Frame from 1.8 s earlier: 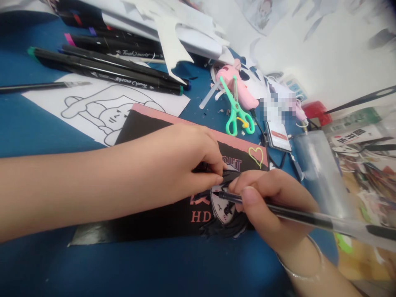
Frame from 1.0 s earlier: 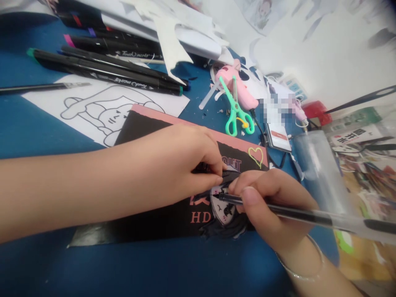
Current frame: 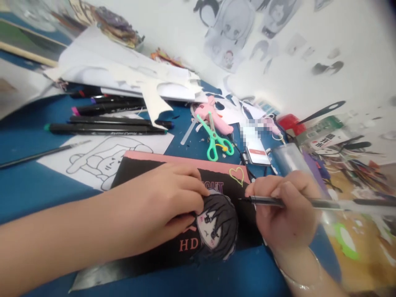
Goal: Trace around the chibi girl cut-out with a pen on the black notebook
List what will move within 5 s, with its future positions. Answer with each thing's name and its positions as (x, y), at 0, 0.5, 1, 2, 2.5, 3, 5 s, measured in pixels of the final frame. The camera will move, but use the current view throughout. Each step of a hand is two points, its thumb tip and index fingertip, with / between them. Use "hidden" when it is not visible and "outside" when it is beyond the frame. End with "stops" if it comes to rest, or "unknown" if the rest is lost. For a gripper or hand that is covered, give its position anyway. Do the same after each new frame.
chibi girl paper cut-out with black hair: (216, 226) (215, 226) (201, 179) (192, 152) (195, 154) (185, 181) (195, 197)
black gel pen with clear barrel: (317, 204) (337, 188) (279, 197) hidden hidden hidden hidden
left hand: (193, 208)/(195, 224) (185, 226)/(220, 207) (181, 184)/(197, 153) (184, 137)/(185, 125) (184, 136)/(186, 128) (186, 165)/(187, 153) (200, 180)/(194, 198)
right hand: (275, 179)/(279, 205) (286, 159)/(286, 182) (241, 161)/(234, 156) unknown

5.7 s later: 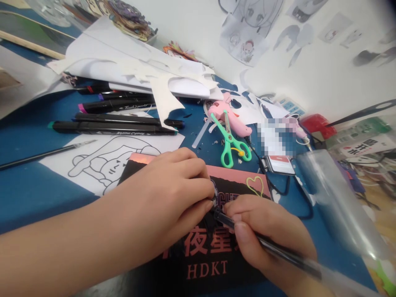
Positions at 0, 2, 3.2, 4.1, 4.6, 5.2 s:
black gel pen with clear barrel: (294, 260) (296, 254) (298, 241) (297, 240) (296, 243) (295, 249)
right hand: (223, 215)/(222, 240) (237, 206)/(235, 231) (245, 200)/(239, 222) (242, 200)/(239, 224) (241, 204)/(243, 231) (231, 207)/(234, 236)

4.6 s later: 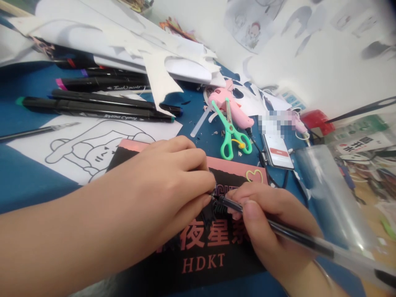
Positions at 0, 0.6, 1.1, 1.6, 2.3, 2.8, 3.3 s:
chibi girl paper cut-out with black hair: (207, 210) (207, 209) (206, 210) (207, 211) (203, 209) (194, 212) (195, 218)
black gel pen with clear barrel: (300, 238) (299, 244) (298, 248) (299, 249) (314, 243) (316, 275) (323, 232)
left hand: (210, 184)/(201, 202) (211, 185)/(199, 203) (212, 187)/(200, 203) (212, 184)/(200, 203) (216, 186)/(199, 203) (187, 181)/(213, 207) (200, 222)/(219, 213)
right hand: (242, 197)/(243, 225) (231, 200)/(233, 230) (226, 205)/(234, 232) (225, 206)/(229, 228) (253, 207)/(246, 222) (239, 228)/(246, 264) (248, 202)/(250, 230)

